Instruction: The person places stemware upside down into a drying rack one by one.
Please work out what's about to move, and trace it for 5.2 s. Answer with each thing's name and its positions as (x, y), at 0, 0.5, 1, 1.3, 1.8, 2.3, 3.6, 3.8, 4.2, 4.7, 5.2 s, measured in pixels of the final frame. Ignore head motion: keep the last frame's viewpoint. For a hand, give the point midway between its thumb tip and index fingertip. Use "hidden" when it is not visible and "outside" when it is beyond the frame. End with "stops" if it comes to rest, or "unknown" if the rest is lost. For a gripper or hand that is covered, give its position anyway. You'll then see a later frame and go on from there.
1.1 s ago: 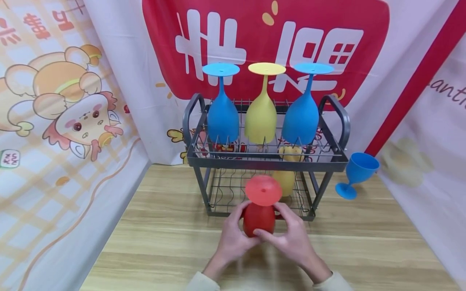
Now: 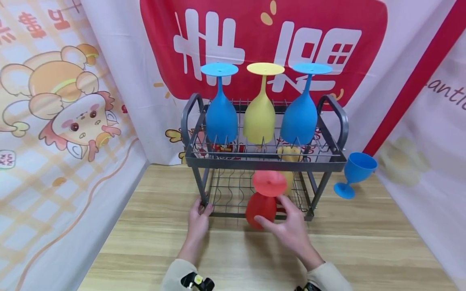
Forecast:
red plastic goblet: (264, 203) (257, 187) (255, 179) stops
blue plastic goblet: (356, 172) (356, 172) (356, 172) (356, 172) (356, 172) (356, 172) (356, 172) (356, 172) (356, 172) (356, 174) (352, 182)
right hand: (258, 204) (252, 186) (251, 176) (252, 174) (254, 175) (264, 191) (364, 177) (362, 173) (358, 167) (359, 168) (355, 177)

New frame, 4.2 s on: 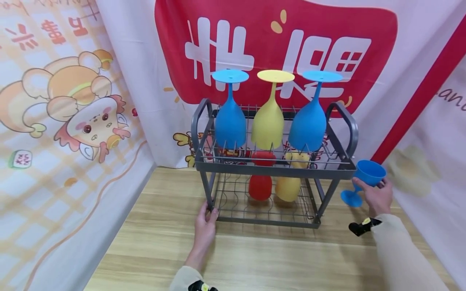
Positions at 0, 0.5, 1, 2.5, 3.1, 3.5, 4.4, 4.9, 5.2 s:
blue plastic goblet: (365, 179) (365, 181) (362, 190) (303, 228) (287, 225) (279, 222) (272, 223) (268, 208) (267, 208)
left hand: (211, 203) (211, 203) (211, 202) (212, 202) (207, 205) (214, 205) (257, 212) (246, 203) (251, 211)
right hand: (367, 175) (367, 175) (363, 184) (300, 222) (282, 220) (270, 221) (261, 222) (268, 223) (269, 215)

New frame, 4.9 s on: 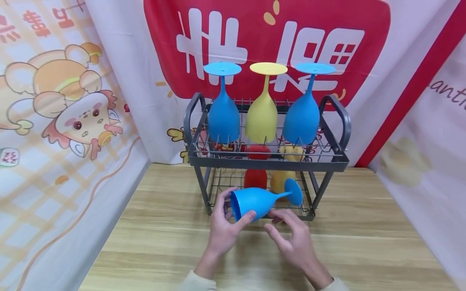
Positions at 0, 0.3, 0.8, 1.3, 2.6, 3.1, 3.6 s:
blue plastic goblet: (261, 202) (261, 202) (258, 211) (263, 211) (230, 183) (229, 178) (228, 175)
left hand: (241, 198) (245, 206) (255, 216) (219, 204) (207, 198) stops
right hand: (263, 217) (264, 209) (256, 212) (260, 211) (228, 182) stops

